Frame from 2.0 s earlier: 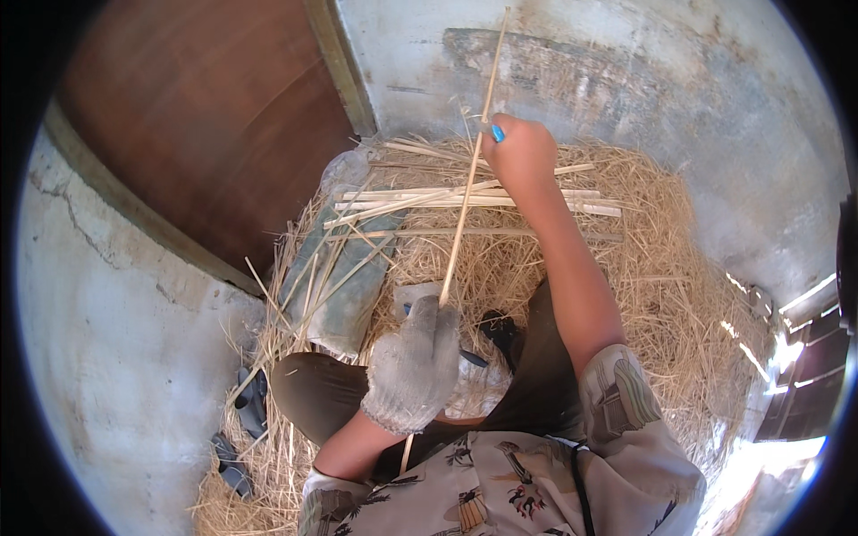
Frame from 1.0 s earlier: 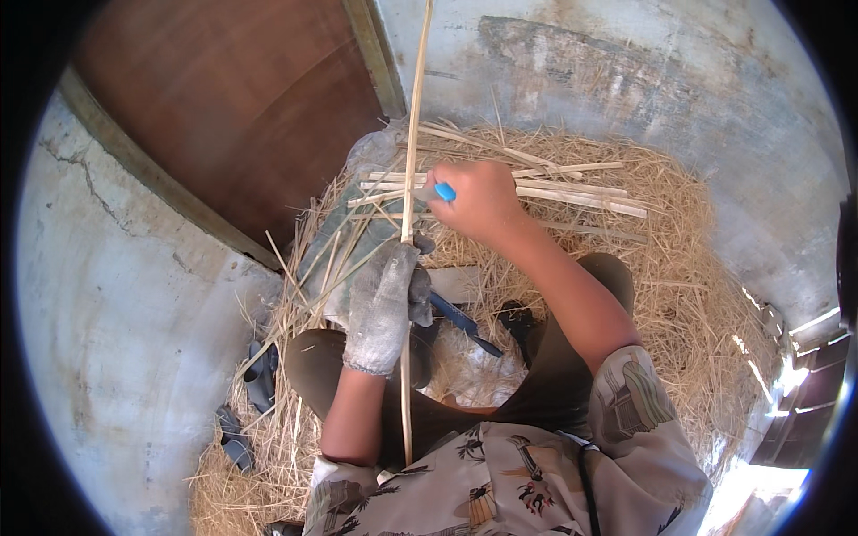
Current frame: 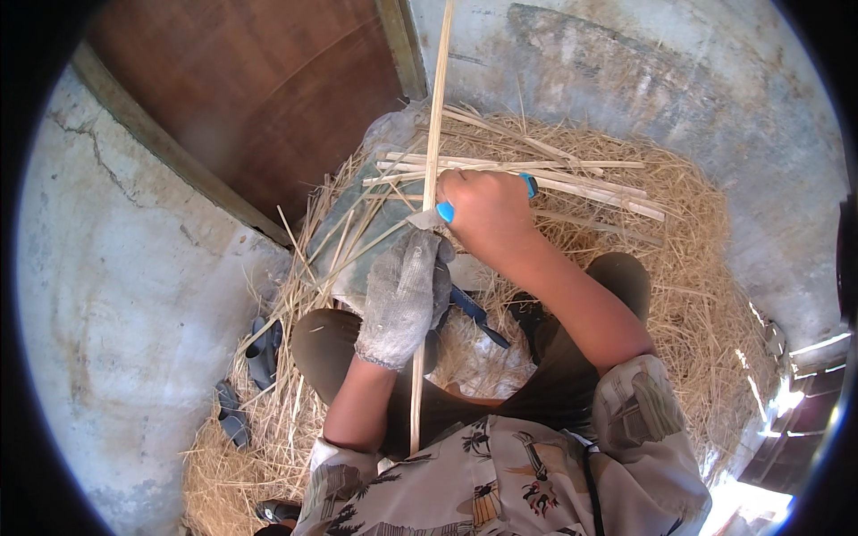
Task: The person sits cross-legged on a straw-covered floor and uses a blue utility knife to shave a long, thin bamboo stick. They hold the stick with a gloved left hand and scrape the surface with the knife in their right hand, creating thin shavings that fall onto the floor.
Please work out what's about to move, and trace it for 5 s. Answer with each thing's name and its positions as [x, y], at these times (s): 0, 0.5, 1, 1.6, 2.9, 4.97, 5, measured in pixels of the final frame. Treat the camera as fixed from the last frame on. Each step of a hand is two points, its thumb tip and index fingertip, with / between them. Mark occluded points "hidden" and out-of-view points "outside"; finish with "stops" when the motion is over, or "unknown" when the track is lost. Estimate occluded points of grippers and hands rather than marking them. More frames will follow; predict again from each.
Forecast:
long thin bamboo stick: [429, 201] [504, 220] [442, 202] [437, 207] [520, 222] [427, 204] [430, 203]
blue utility knife: [469, 204] [556, 105] [479, 196] [477, 198] [573, 123] [466, 190] [469, 189]
left hand: [427, 232]/[446, 260] [486, 278]/[494, 295] [432, 239]/[455, 260] [415, 236]/[446, 257] [480, 292]/[504, 319] [429, 232]/[445, 245] [429, 232]/[446, 245]
right hand: [449, 198]/[459, 197] [520, 112]/[524, 115] [446, 193]/[455, 189] [449, 182]/[461, 188] [541, 94]/[558, 110] [450, 173]/[456, 184] [451, 170]/[457, 182]

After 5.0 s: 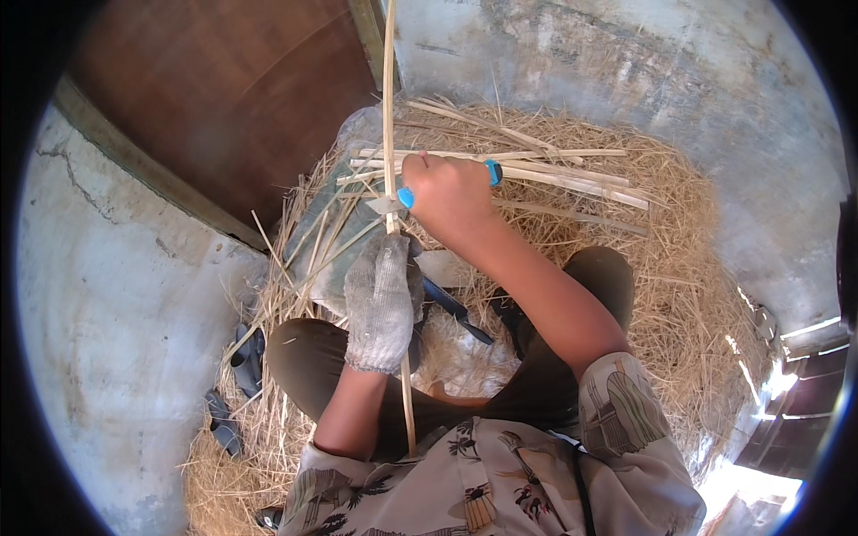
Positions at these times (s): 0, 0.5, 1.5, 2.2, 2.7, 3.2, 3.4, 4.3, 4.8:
long thin bamboo stick: [391, 208] [458, 216] [386, 211] [477, 225] [417, 226] [443, 225] [453, 226] [444, 214] [452, 218]
blue utility knife: [434, 189] [509, 110] [427, 209] [560, 105] [487, 133] [514, 137] [543, 139] [498, 148] [506, 140]
left hand: [392, 239]/[411, 250] [451, 270]/[461, 284] [398, 243]/[399, 241] [459, 312]/[465, 293] [426, 275]/[427, 265] [442, 292]/[441, 257] [450, 283]/[446, 258] [441, 256]/[449, 257] [452, 265]/[454, 260]
right hand: [414, 170]/[421, 182] [490, 111]/[489, 113] [410, 205]/[413, 203] [538, 94]/[538, 97] [437, 100]/[455, 135] [471, 117]/[481, 131] [530, 83]/[529, 94] [465, 139]/[467, 138] [474, 125]/[480, 132]

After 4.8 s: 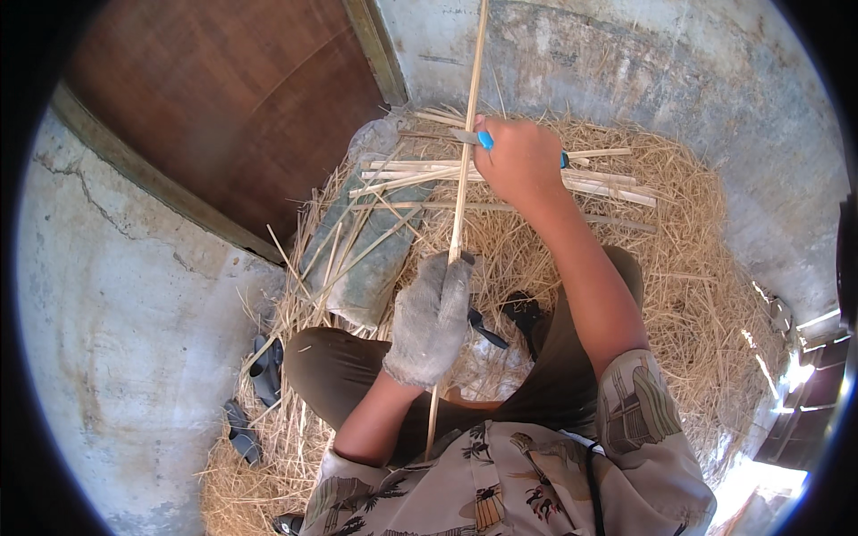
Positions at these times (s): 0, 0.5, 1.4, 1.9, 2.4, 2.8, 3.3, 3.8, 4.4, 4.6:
long thin bamboo stick: [459, 224] [470, 243] [414, 244] [438, 216] [424, 243] [430, 243] [429, 244] [440, 234] [590, 278] [494, 239]
blue utility knife: [508, 146] [532, 130] [519, 142] [481, 201] [469, 228] [470, 225] [473, 199] [495, 166] [653, 160] [599, 131]
left hand: [460, 269]/[463, 265] [459, 353]/[456, 339] [408, 332]/[423, 334] [444, 231]/[457, 235] [428, 249]/[443, 262] [433, 254]/[451, 265] [438, 272]/[442, 274] [454, 305]/[452, 285] [516, 379]/[519, 370] [492, 304]/[496, 305]
right hand: [476, 134]/[483, 139] [505, 105]/[510, 117] [499, 104]/[493, 119] [447, 194]/[448, 202] [448, 237]/[450, 228] [448, 207]/[451, 212] [451, 177]/[459, 192] [479, 141]/[486, 157] [645, 125]/[648, 132] [574, 108]/[577, 121]

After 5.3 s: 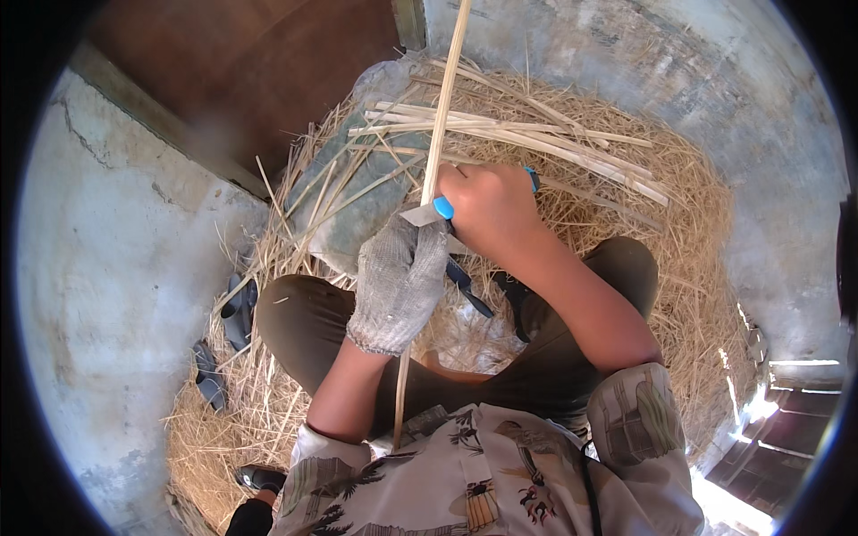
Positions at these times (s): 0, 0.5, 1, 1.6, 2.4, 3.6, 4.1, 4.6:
long thin bamboo stick: [428, 201] [450, 184] [524, 175] [512, 180] [452, 180] [441, 176] [441, 185] [453, 184]
blue utility knife: [469, 200] [490, 159] [578, 108] [615, 103] [492, 157] [476, 170] [488, 158] [503, 133]
left hand: [435, 224]/[434, 225] [459, 224]/[456, 232] [500, 312]/[489, 297] [493, 259]/[492, 265] [457, 207]/[460, 226] [446, 208]/[453, 221] [444, 212]/[442, 222] [453, 222]/[452, 233]
right hand: [446, 185]/[448, 182] [471, 136]/[481, 139] [560, 87]/[571, 94] [620, 48]/[596, 80] [464, 159]/[473, 156] [438, 179]/[448, 172] [468, 158]/[471, 159] [479, 118]/[488, 126]

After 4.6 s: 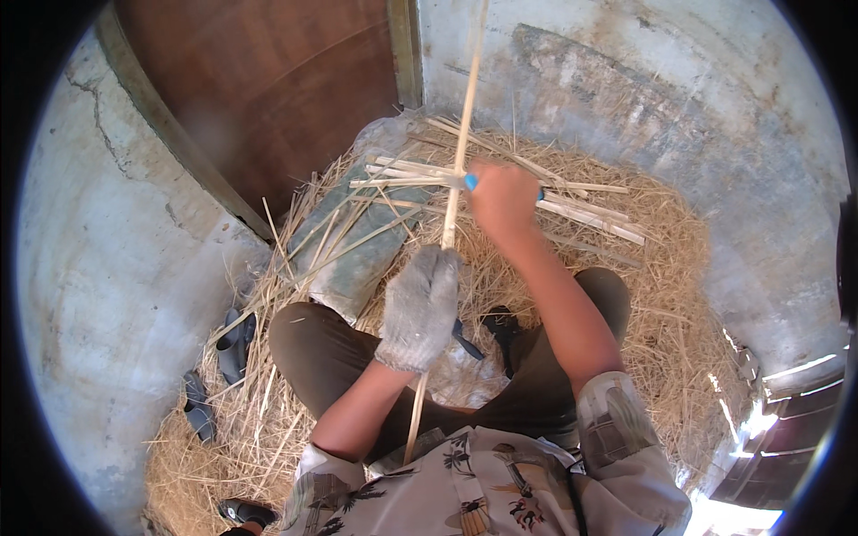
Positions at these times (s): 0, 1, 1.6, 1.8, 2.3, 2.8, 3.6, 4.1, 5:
long thin bamboo stick: [450, 228] [525, 242] [543, 319] [500, 312] [483, 285] [472, 282] [462, 258] [438, 263] [471, 258]
blue utility knife: [491, 186] [576, 159] [640, 174] [614, 172] [561, 176] [536, 170] [510, 180] [478, 204] [517, 172]
left hand: [450, 259]/[449, 270] [500, 351]/[492, 335] [455, 450]/[455, 441] [445, 437]/[441, 433] [444, 388]/[451, 391] [444, 343]/[466, 343] [464, 242]/[481, 254] [437, 232]/[455, 245] [473, 261]/[485, 282]
right hand: [470, 173]/[478, 181] [551, 147]/[562, 148] [626, 157]/[625, 166] [602, 141]/[604, 153] [534, 141]/[526, 154] [519, 128]/[510, 146] [489, 144]/[477, 167] [450, 181]/[465, 195] [495, 163]/[499, 151]

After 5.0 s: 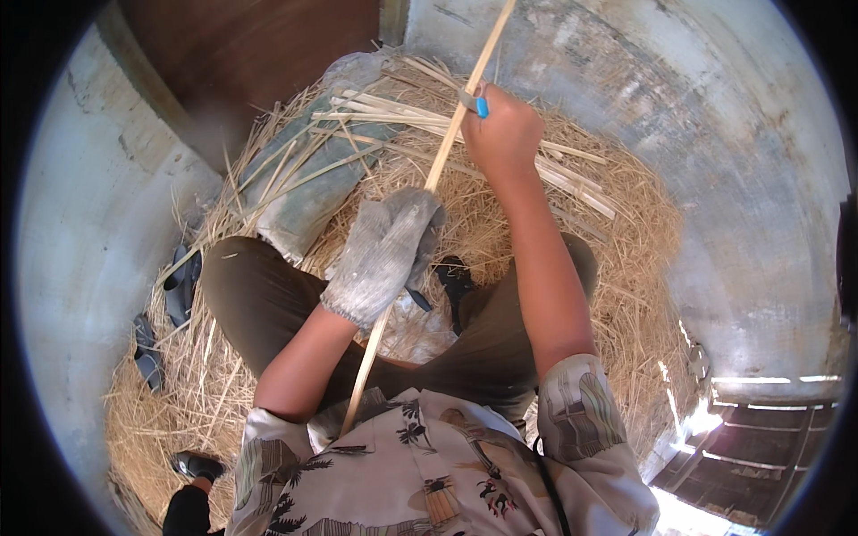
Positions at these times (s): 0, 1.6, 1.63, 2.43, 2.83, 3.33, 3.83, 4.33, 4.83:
long thin bamboo stick: [426, 198] [408, 162] [408, 165] [422, 174] [418, 169] [387, 175] [384, 180] [464, 200] [396, 179]
blue utility knife: [493, 117] [557, 122] [553, 126] [546, 146] [535, 139] [475, 137] [436, 166] [543, 114] [449, 146]
left hand: [429, 202]/[439, 227] [396, 203]/[404, 225] [397, 201]/[405, 223] [409, 210]/[417, 233] [407, 207]/[416, 230] [380, 197]/[398, 217] [379, 198]/[398, 213] [440, 259]/[446, 277] [386, 209]/[403, 230]
right hand: [470, 102]/[477, 91] [523, 61]/[526, 48] [508, 64]/[511, 49] [513, 88]/[494, 57] [508, 85]/[497, 51] [431, 105]/[440, 117] [405, 143]/[415, 148] [515, 90]/[522, 97] [414, 131]/[426, 133]

